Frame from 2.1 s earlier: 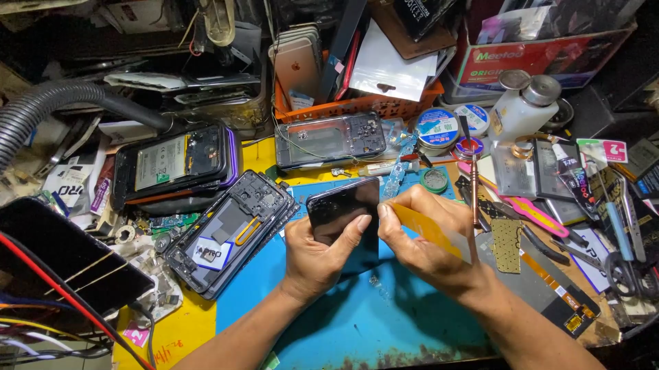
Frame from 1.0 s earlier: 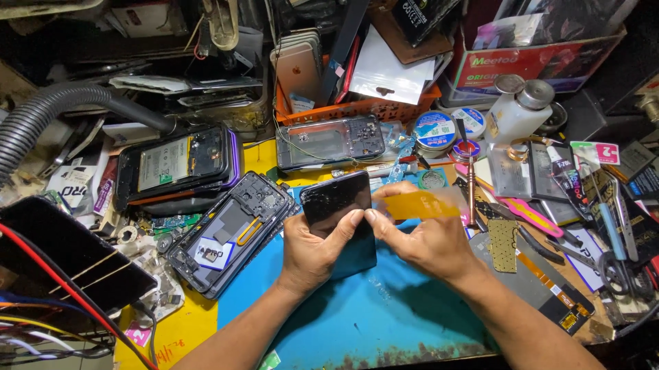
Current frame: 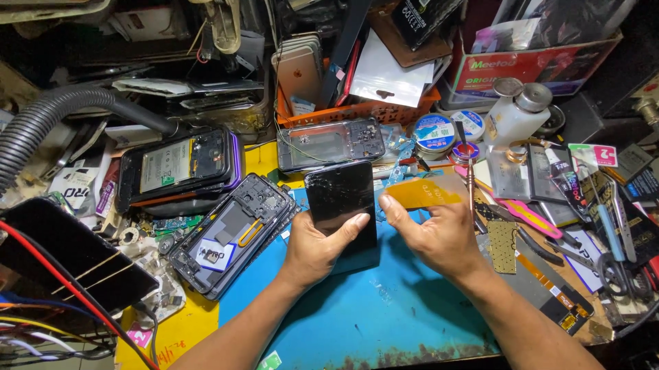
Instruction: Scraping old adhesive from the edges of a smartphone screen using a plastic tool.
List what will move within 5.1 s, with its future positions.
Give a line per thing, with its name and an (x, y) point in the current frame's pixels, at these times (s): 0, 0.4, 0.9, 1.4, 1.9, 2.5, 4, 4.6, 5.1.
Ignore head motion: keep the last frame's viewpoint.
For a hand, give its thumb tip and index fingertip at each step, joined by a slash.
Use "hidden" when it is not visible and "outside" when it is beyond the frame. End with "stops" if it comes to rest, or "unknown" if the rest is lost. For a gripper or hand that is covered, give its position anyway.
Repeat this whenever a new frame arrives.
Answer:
thin yellow and clear plastic sheet: (424, 192) (419, 207) (417, 212) (413, 214) (407, 219) (408, 224) (407, 222) (396, 240) (405, 218)
right hand: (381, 206)/(387, 194) (382, 200)/(379, 207) (380, 201)/(378, 209) (378, 202)/(376, 210) (377, 214)/(376, 225) (379, 222)/(383, 234) (376, 221)/(380, 232) (380, 243)/(391, 255) (377, 218)/(376, 228)

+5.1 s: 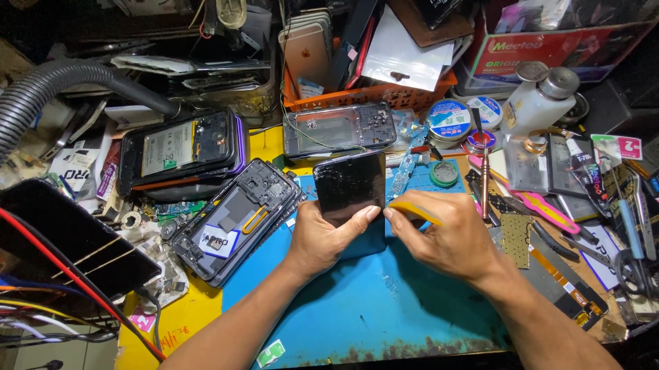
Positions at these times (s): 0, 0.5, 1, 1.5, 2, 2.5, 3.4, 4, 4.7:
black smartphone with cracked screen: (352, 203) (352, 204) (346, 198) (330, 194) (338, 193) (335, 192) (312, 183) stops
thin yellow and clear plastic sheet: (417, 210) (424, 207) (405, 228) (399, 208) (416, 190) (419, 193) (433, 186) (437, 182) (437, 195)
left hand: (375, 208)/(374, 197) (375, 208)/(374, 205) (368, 205)/(368, 195) (349, 186)/(349, 175) (370, 218)/(368, 196) (366, 206)/(364, 184) (338, 184)/(338, 170) (334, 184)/(336, 172) (337, 187)/(342, 178)
right hand: (388, 209)/(386, 219) (389, 199)/(389, 213) (389, 234)/(393, 243) (376, 239)/(385, 233) (401, 223)/(396, 219) (408, 222)/(412, 217) (392, 196)/(397, 201) (387, 199)/(397, 197) (388, 207)/(387, 206)

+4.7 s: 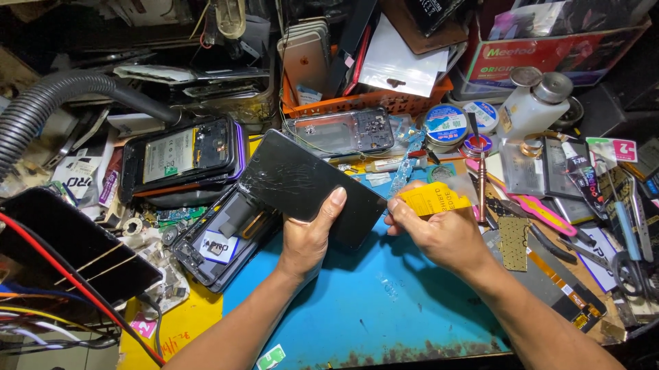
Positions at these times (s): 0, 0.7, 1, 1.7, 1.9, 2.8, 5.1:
black smartphone with cracked screen: (312, 189) (310, 190) (308, 189) (355, 197) (368, 225) (352, 273) (349, 268)
thin yellow and clear plastic sheet: (435, 198) (433, 202) (431, 198) (484, 152) (458, 155) (404, 172) (419, 193)
left hand: (335, 191)/(340, 183) (332, 190)/(338, 179) (331, 191)/(338, 178) (395, 243)/(390, 246) (368, 316)/(381, 306) (381, 249)/(371, 259) (371, 237)/(361, 247)
right hand: (386, 211)/(385, 209) (384, 206)/(380, 211) (380, 208)/(380, 204) (424, 187)/(420, 170) (414, 203)/(414, 189) (392, 216)/(388, 205) unknown

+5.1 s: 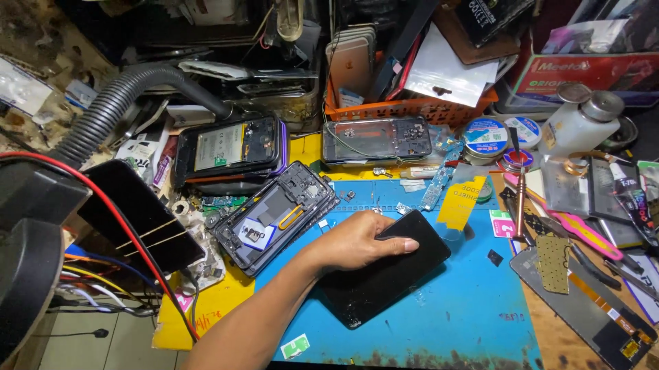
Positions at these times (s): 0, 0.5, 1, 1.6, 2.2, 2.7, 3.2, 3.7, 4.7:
black smartphone with cracked screen: (381, 271) (383, 272) (382, 259) (370, 266) (369, 264) (370, 266) (387, 246) (404, 236) (389, 217)
thin yellow and clear plastic sheet: (460, 203) (464, 205) (453, 183) (445, 208) (444, 215) (447, 219) (480, 199) (511, 202) (478, 188)
left hand: (407, 243)/(394, 252) (414, 246)/(402, 255) (418, 237)/(406, 245) (394, 238)/(379, 248) (399, 242)/(384, 250) (398, 240)/(382, 248) (409, 221)/(397, 234) (405, 215)/(402, 231) (382, 205)/(383, 205)

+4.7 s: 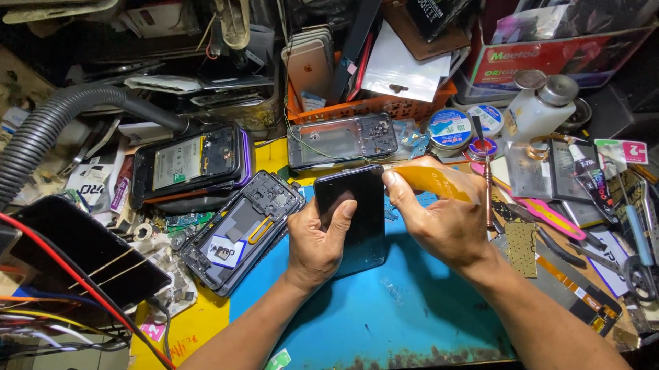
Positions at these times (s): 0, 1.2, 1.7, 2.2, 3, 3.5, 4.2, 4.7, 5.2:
thin yellow and clear plastic sheet: (432, 181) (438, 186) (427, 192) (424, 190) (431, 187) (412, 200) (432, 189) (415, 195) (405, 212)
left hand: (345, 206)/(348, 206) (358, 205)/(355, 197) (356, 204)/(355, 199) (354, 202)/(353, 197) (355, 205)/(353, 198) (347, 201)/(347, 195) (359, 208)/(353, 203) (345, 202)/(345, 196) (344, 201)/(346, 197)
right hand: (379, 180)/(392, 169) (386, 183)/(402, 179) (388, 190)/(388, 188) (390, 192)/(388, 190) (388, 191)/(395, 184) (382, 202)/(378, 208) (392, 183)/(391, 189) (384, 200)/(382, 199) (388, 223)/(388, 229)

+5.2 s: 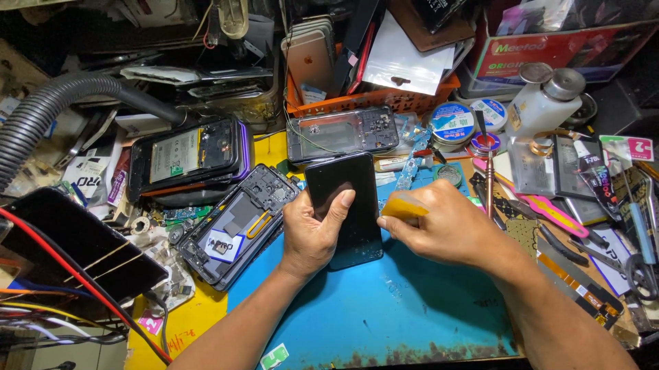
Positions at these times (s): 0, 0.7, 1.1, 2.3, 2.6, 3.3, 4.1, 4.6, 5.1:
thin yellow and clear plastic sheet: (406, 208) (433, 178) (438, 179) (396, 223) (405, 198) (451, 178) (454, 186) stops
left hand: (344, 195)/(345, 192) (361, 206)/(354, 203) (360, 198)/(353, 200) (339, 189)/(342, 191) (341, 195)/(344, 194) (358, 206)/(354, 200) stops
right hand: (388, 218)/(388, 225) (390, 184)/(399, 186) (385, 175)/(399, 168) (382, 238)/(388, 240) (386, 214)/(393, 223) (394, 177)/(408, 153) (393, 182)/(409, 157) (391, 188)/(404, 161) (386, 183)/(397, 171)

